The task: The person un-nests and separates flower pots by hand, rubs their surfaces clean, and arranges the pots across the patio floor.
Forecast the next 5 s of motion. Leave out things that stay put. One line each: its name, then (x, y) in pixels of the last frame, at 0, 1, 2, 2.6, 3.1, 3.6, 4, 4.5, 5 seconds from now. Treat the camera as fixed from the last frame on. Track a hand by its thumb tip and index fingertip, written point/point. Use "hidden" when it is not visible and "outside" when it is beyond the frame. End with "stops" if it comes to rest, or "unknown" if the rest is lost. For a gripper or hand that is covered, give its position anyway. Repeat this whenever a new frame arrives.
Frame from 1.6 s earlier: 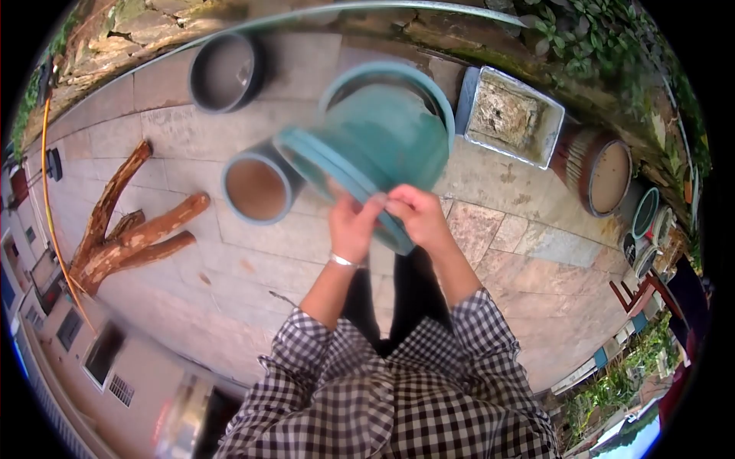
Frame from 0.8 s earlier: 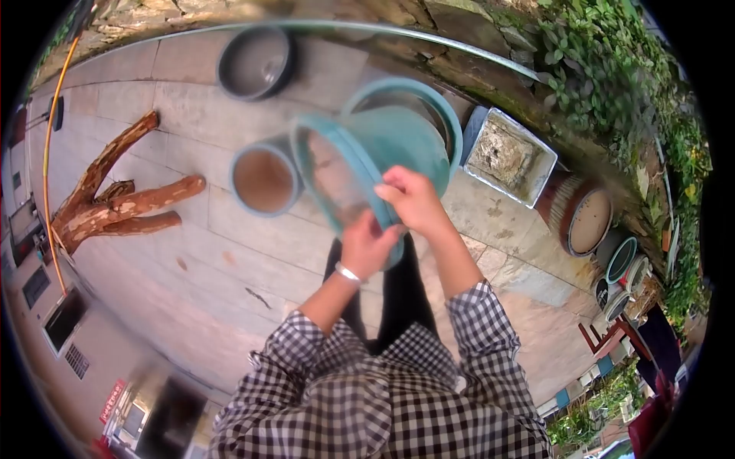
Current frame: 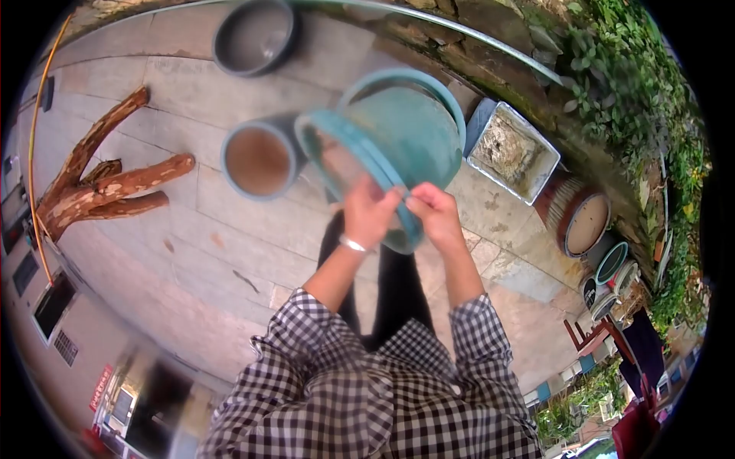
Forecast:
weathered teal nested flower pots: (379, 163) (346, 174) (365, 175) (383, 167) (356, 179) (367, 179) (367, 178) (371, 175) (376, 184)
left hand: (397, 188)/(389, 182) (392, 208)/(381, 193) (296, 214)/(279, 191) (338, 197)/(324, 185) (332, 207)/(325, 191) (346, 191)/(343, 183) (347, 192)/(340, 185) (339, 203)/(328, 193) (335, 194)/(326, 196)
right hand: (407, 201)/(408, 199) (499, 160)/(493, 164) (469, 162)/(473, 169) (454, 161)/(465, 167) (426, 184)/(436, 186) (418, 196)/(428, 193) (417, 193)/(426, 193) (427, 209)/(437, 214) (414, 215)/(422, 220)

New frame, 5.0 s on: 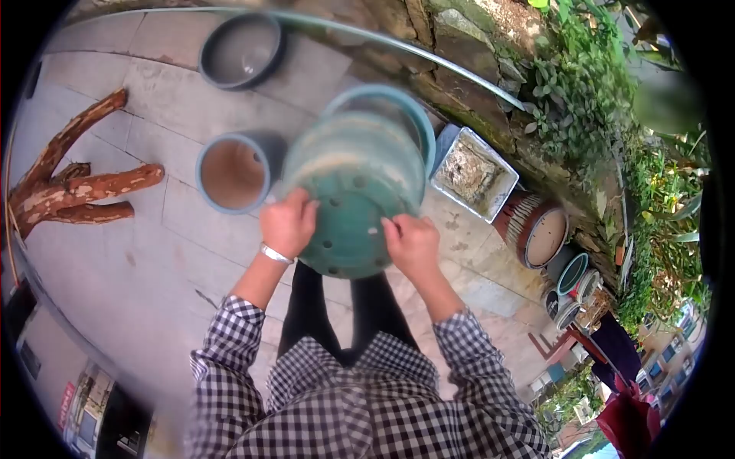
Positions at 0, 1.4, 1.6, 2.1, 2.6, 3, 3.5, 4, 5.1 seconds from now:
weathered teal nested flower pots: (353, 195) (321, 206) (314, 211) (294, 202) (285, 213) (285, 212) (292, 225) (280, 241) (253, 255)
left hand: (314, 203)/(305, 205) (276, 216)/(274, 213) (286, 223)/(283, 222) (293, 220)/(294, 221) (307, 214)/(305, 217) (305, 220)/(305, 218) (276, 250)/(274, 249) (245, 249)/(237, 244) (221, 264)/(214, 258)
right hand: (387, 224)/(395, 229) (325, 220)/(328, 219) (300, 234)/(307, 232) (303, 228)/(304, 212) (308, 224)/(309, 203) (307, 231)/(309, 205) (305, 232)/(311, 212) (313, 218)/(319, 210) (268, 239)/(267, 222)

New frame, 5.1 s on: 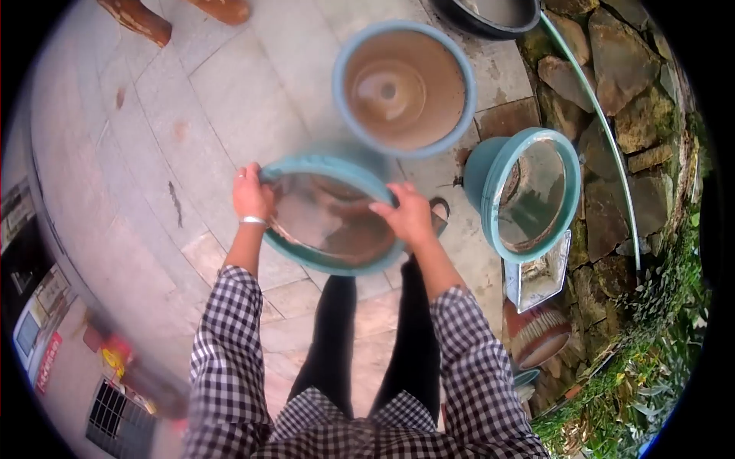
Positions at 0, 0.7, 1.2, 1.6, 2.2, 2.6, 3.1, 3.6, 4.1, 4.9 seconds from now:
weathered teal nested flower pots: (331, 209) (301, 199) (304, 200) (302, 202) (300, 205) (299, 202) (264, 178) (280, 149) (269, 139) (269, 139)
stack of turquoise flower pots: (519, 192) (519, 192) (519, 192) (519, 192) (519, 192) (519, 192) (522, 191) (515, 193) (496, 189) (504, 189)
teal brick-patterned flower pot: (532, 195) (532, 195) (532, 195) (532, 195) (532, 195) (532, 195) (533, 195) (522, 194) (503, 190) (519, 192)
left hand: (264, 185)/(260, 171) (320, 191)/(319, 193) (320, 210)/(317, 210) (314, 220)/(308, 221) (307, 229)/(299, 224) (303, 222)/(298, 223) (231, 185)/(232, 187) (286, 128)/(277, 136) (503, 174)/(502, 160) (493, 168)/(489, 155)
right hand: (375, 207)/(388, 184) (331, 200)/(330, 206) (330, 215)/(332, 222) (329, 212)/(328, 214) (286, 205)/(289, 204) (306, 198)/(312, 195) (487, 219)/(507, 206) (532, 232)/(544, 231) (537, 242)/(541, 250) (548, 246)/(551, 249)

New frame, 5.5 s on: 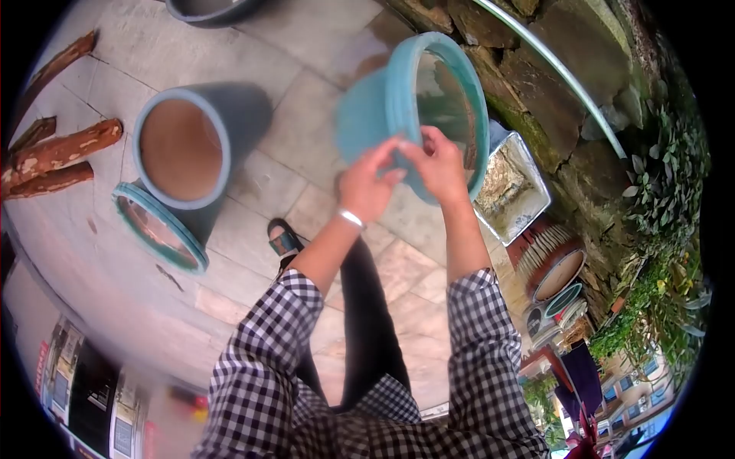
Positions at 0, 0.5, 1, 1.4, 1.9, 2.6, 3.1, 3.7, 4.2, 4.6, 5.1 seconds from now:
stack of turquoise flower pots: (410, 118) (386, 128) (347, 165) (304, 201) (247, 251) (205, 317) (235, 287) (241, 268) (243, 265) (241, 271) (236, 276)
teal brick-patterned flower pot: (440, 115) (421, 116) (391, 143) (352, 191) (289, 239) (222, 319) (245, 275) (240, 251) (241, 248) (241, 252) (241, 254)
left hand: (400, 174)/(389, 145) (385, 140)/(385, 143) (365, 153)/(367, 156) (343, 218)/(340, 221) (287, 269)/(284, 274) (225, 330)/(227, 321) (243, 291)/(245, 290) (247, 275)/(249, 277) (249, 277)/(251, 278) (236, 271)/(233, 265) (233, 267)/(228, 260)
right hand: (403, 145)/(414, 135) (396, 174)/(399, 155) (388, 188)/(386, 171) (362, 246)/(358, 221) (305, 302)/(303, 270) (231, 350)/(230, 329) (255, 296)/(253, 285) (239, 262)/(252, 259) (243, 263)/(256, 259) (242, 267)/(255, 262) (241, 270)/(251, 267)

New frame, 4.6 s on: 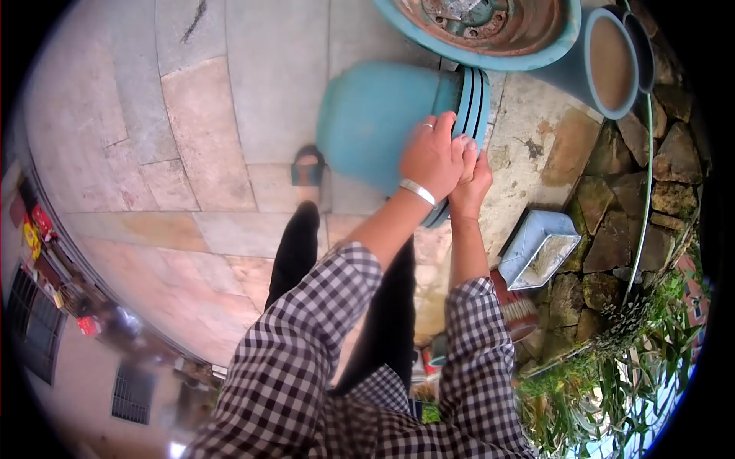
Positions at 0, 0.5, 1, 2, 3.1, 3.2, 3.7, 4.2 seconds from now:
stack of turquoise flower pots: (400, 130) (411, 133) (414, 122) (432, 136) (440, 148) (435, 133) (449, 135) (453, 142)
teal brick-patterned flower pot: (479, 125) (478, 128) (544, 179) (567, 166) stops
left hand: (461, 138)/(454, 122) (465, 129)/(470, 112) (467, 69)/(462, 57) (458, 102)/(462, 86) (436, 120)/(437, 104) (448, 110)/(447, 93) (468, 112)/(463, 88) (460, 127)/(458, 100)
right hand: (471, 144)/(463, 152) (472, 146)/(462, 153) (595, 225)/(582, 222) (449, 159)/(441, 146) (432, 180)/(435, 172) (453, 161)/(452, 148) (464, 158)/(464, 153) (466, 168)/(465, 161)

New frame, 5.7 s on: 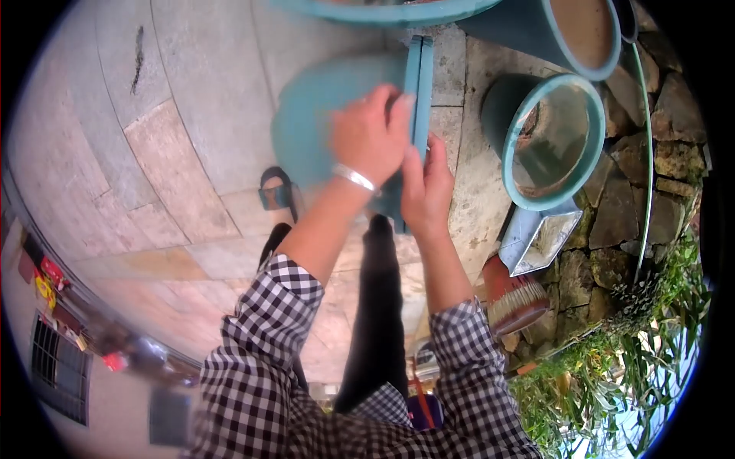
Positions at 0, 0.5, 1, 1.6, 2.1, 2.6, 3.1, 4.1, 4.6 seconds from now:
stack of turquoise flower pots: (354, 126) (368, 137) (375, 158) (381, 160) (390, 161) (386, 165) (390, 171) (387, 153) (388, 154)
left hand: (404, 103)/(394, 96) (427, 118)/(418, 125) (421, 136)/(419, 114) (426, 134)/(431, 111) (422, 135)/(431, 109) (418, 151)/(423, 120) (434, 152)/(439, 123) (430, 118)/(431, 96) (420, 123)/(422, 98)
right hand: (407, 146)/(416, 130) (458, 155)/(438, 142) (435, 140)/(421, 143) (422, 191)/(420, 160) (413, 204)/(413, 178) (417, 214)/(416, 195) (433, 214)/(439, 181) (435, 178)/(449, 153) (435, 176)/(451, 150)

